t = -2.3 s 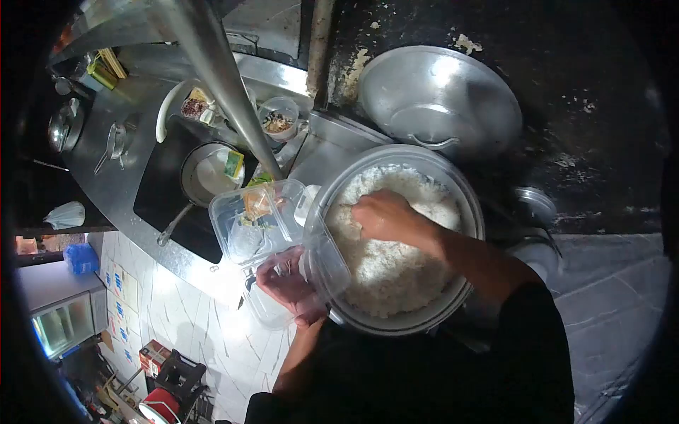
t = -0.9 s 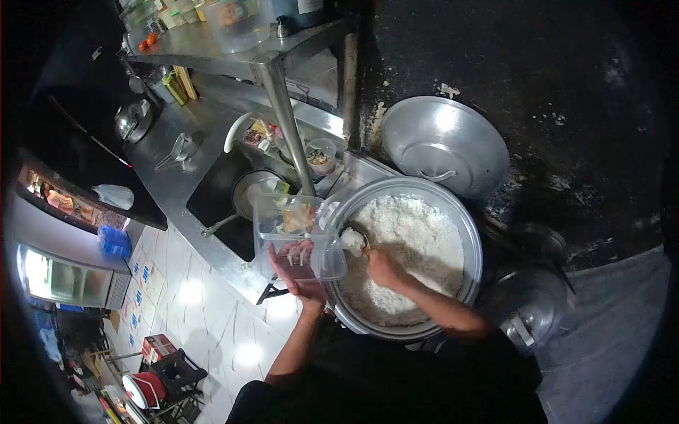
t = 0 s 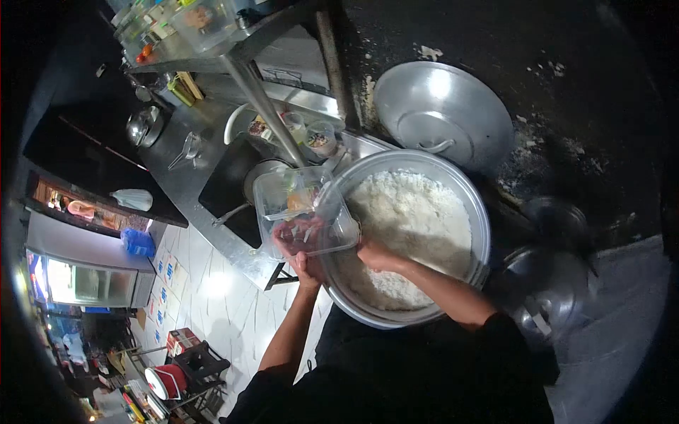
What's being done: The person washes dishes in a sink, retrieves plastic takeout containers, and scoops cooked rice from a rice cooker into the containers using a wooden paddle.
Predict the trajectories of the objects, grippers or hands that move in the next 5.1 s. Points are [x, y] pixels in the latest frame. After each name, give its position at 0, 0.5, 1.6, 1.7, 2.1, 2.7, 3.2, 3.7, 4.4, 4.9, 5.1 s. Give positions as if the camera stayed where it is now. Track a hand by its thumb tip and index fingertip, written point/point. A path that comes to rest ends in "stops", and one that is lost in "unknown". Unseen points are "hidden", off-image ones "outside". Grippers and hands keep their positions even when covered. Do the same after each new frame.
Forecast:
clear plastic compartment takeout container: [304, 212] [298, 216] [369, 227] [366, 229] [340, 255] [342, 260] [332, 264] [333, 261] [336, 256] [342, 257] [345, 255]
wooden rice paddle: [352, 240] [354, 246] [373, 235] [371, 235] [360, 259] [343, 266] [327, 266] [354, 286] [353, 275] [353, 284] [352, 282]
left hand: [302, 254]/[283, 221] [293, 256]/[267, 227] [362, 264]/[321, 237] [329, 269]/[320, 232] [275, 267]/[310, 228] [286, 263]/[313, 236] [281, 264]/[315, 235] [280, 269]/[314, 239] [277, 267]/[303, 238] [279, 257]/[311, 233] [281, 254]/[313, 230]
right hand: [355, 248]/[357, 255] [359, 260]/[359, 263] [394, 273]/[397, 255] [398, 274]/[400, 249] [400, 270]/[379, 244] [386, 286]/[363, 258] [380, 283]/[342, 258] [409, 303]/[372, 278] [397, 293]/[374, 266] [398, 298]/[369, 275] [395, 294]/[361, 273]

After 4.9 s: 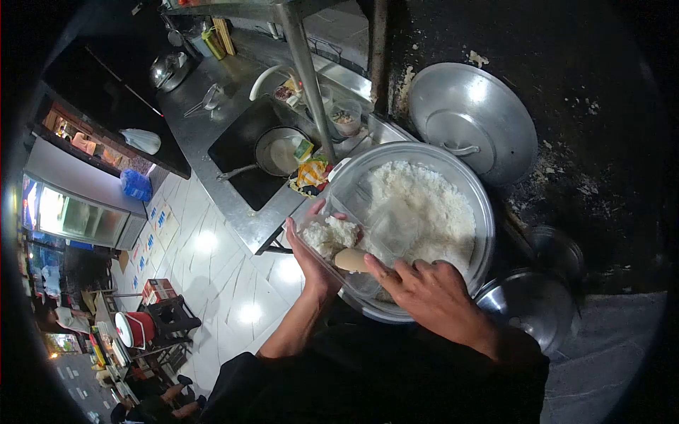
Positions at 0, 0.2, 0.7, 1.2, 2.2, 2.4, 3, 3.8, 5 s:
clear plastic compartment takeout container: [350, 233] [353, 232] [347, 237] [313, 242] [319, 207] [319, 205] [317, 206] [316, 202] [354, 214]
wooden rice paddle: [359, 262] [357, 259] [374, 253] [337, 255] [390, 166] [379, 169] [377, 215] [373, 252] [377, 252]
left hand: [287, 219]/[323, 202] [289, 215]/[326, 200] [283, 225]/[323, 201] [245, 245]/[279, 209] [263, 227]/[284, 201] [264, 225]/[285, 200] [261, 227]/[283, 200] [252, 229]/[281, 197] [288, 218]/[328, 201]
right hand: [400, 286]/[377, 256] [397, 281]/[369, 252] [410, 274]/[406, 265] [372, 273]/[352, 252] [406, 179]/[405, 179] [390, 173]/[392, 174] [389, 213]/[388, 215] [383, 254]/[387, 259] [417, 281]/[406, 251]

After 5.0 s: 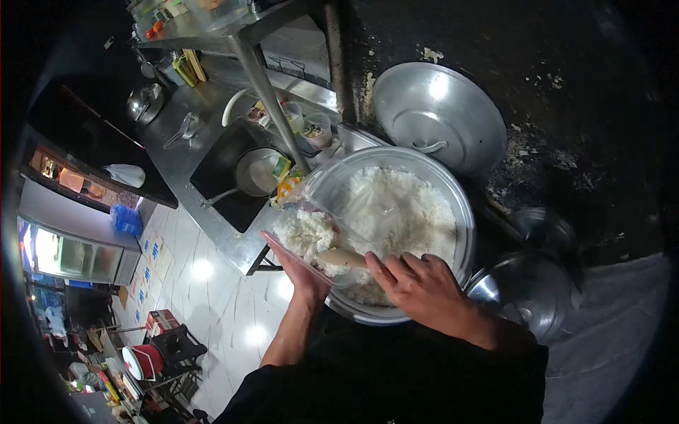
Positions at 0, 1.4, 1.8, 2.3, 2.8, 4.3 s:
clear plastic compartment takeout container: [327, 225] [339, 235] [332, 232] [345, 228] [340, 231] [321, 225]
wooden rice paddle: [348, 259] [336, 230] [344, 234] [339, 225] [344, 250] [344, 271]
left hand: [265, 236]/[301, 215] [281, 241]/[302, 212] [269, 241]/[294, 206] [287, 238]/[312, 219] [285, 226]/[317, 211] [255, 228]/[293, 205]
right hand: [392, 282]/[376, 254] [380, 263]/[360, 231] [391, 271]/[369, 239] [373, 268]/[358, 232] [386, 279]/[364, 253] [387, 299]/[370, 269]

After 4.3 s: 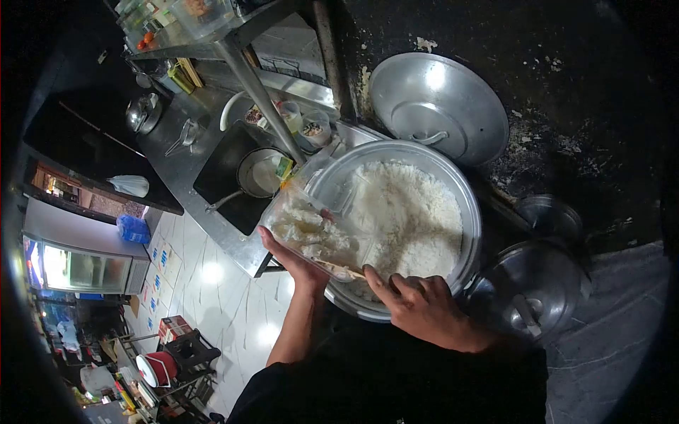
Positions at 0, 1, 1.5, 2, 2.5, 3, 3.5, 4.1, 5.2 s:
clear plastic compartment takeout container: [321, 225] [346, 245] [353, 246] [339, 242] [303, 238] [254, 233] [234, 245] [229, 228] [229, 228]
wooden rice paddle: [346, 270] [352, 249] [348, 258] [328, 256] [259, 263] [202, 235] [220, 230] [282, 241] [426, 321]
left hand: [255, 232]/[293, 206] [271, 242]/[316, 217] [289, 234]/[326, 219] [267, 242]/[304, 219] [227, 250]/[262, 220] [192, 234]/[228, 216] [197, 250]/[214, 242] [200, 244]/[218, 240] outside/[434, 421]
right hand: [392, 297]/[372, 268] [398, 277]/[377, 243] [396, 280]/[370, 252] [392, 281]/[359, 253] [325, 288]/[292, 258] [255, 266]/[225, 238] [245, 257]/[246, 244] [296, 269]/[305, 261] [385, 342]/[405, 328]

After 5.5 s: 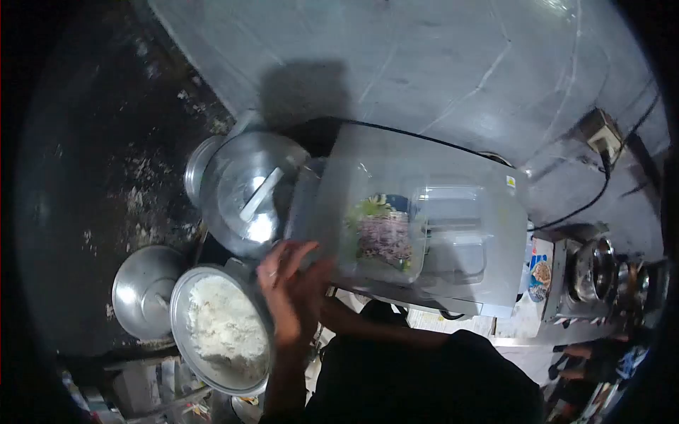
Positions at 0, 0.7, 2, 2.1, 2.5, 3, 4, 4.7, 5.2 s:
clear plastic compartment takeout container: [308, 207] [198, 377] [182, 390] [182, 389] [183, 392] [189, 398] [191, 401] [190, 394] [195, 394]
wooden rice paddle: [222, 328] [167, 342] [186, 346] [189, 343] [165, 358] [123, 381] [194, 340] [200, 340] [207, 354]
left hand: [323, 273]/[319, 258] outside/[206, 421] [201, 407]/[204, 409] [202, 407]/[204, 409] [203, 413]/[202, 411] [212, 421]/[205, 412] [211, 417]/[209, 411] [214, 422]/[207, 409] outside/[211, 408]
right hand: [305, 327]/[291, 314] [208, 372]/[201, 357] [199, 338]/[198, 336] [198, 335]/[198, 332] [159, 363]/[155, 359] [136, 418]/[128, 408] [201, 334]/[203, 328] [213, 343]/[221, 341] [214, 350]/[216, 349]

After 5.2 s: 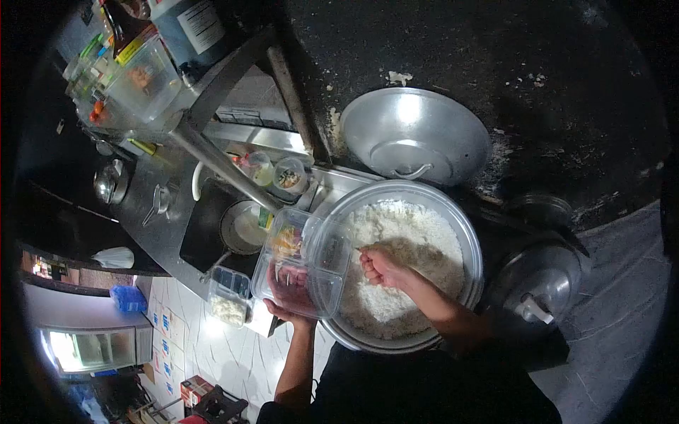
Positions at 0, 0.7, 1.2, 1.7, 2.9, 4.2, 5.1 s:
clear plastic compartment takeout container: [303, 264] [269, 278] [340, 262] [376, 256] [337, 265] [316, 266] [350, 249]
wooden rice paddle: [361, 253] [357, 248] [394, 300] [379, 265] [400, 279] [426, 279] [365, 277]
left hand: [259, 300]/[273, 262] [223, 322]/[245, 280] [278, 279]/[298, 238] [315, 254]/[344, 233] [274, 264]/[305, 238] [254, 289]/[273, 255] [291, 265]/[311, 236]
right hand: [361, 252]/[367, 261] [363, 251]/[364, 266] [406, 302]/[408, 323] [400, 296]/[400, 270] [428, 294]/[430, 288] [441, 297]/[438, 295] [408, 313]/[388, 275]

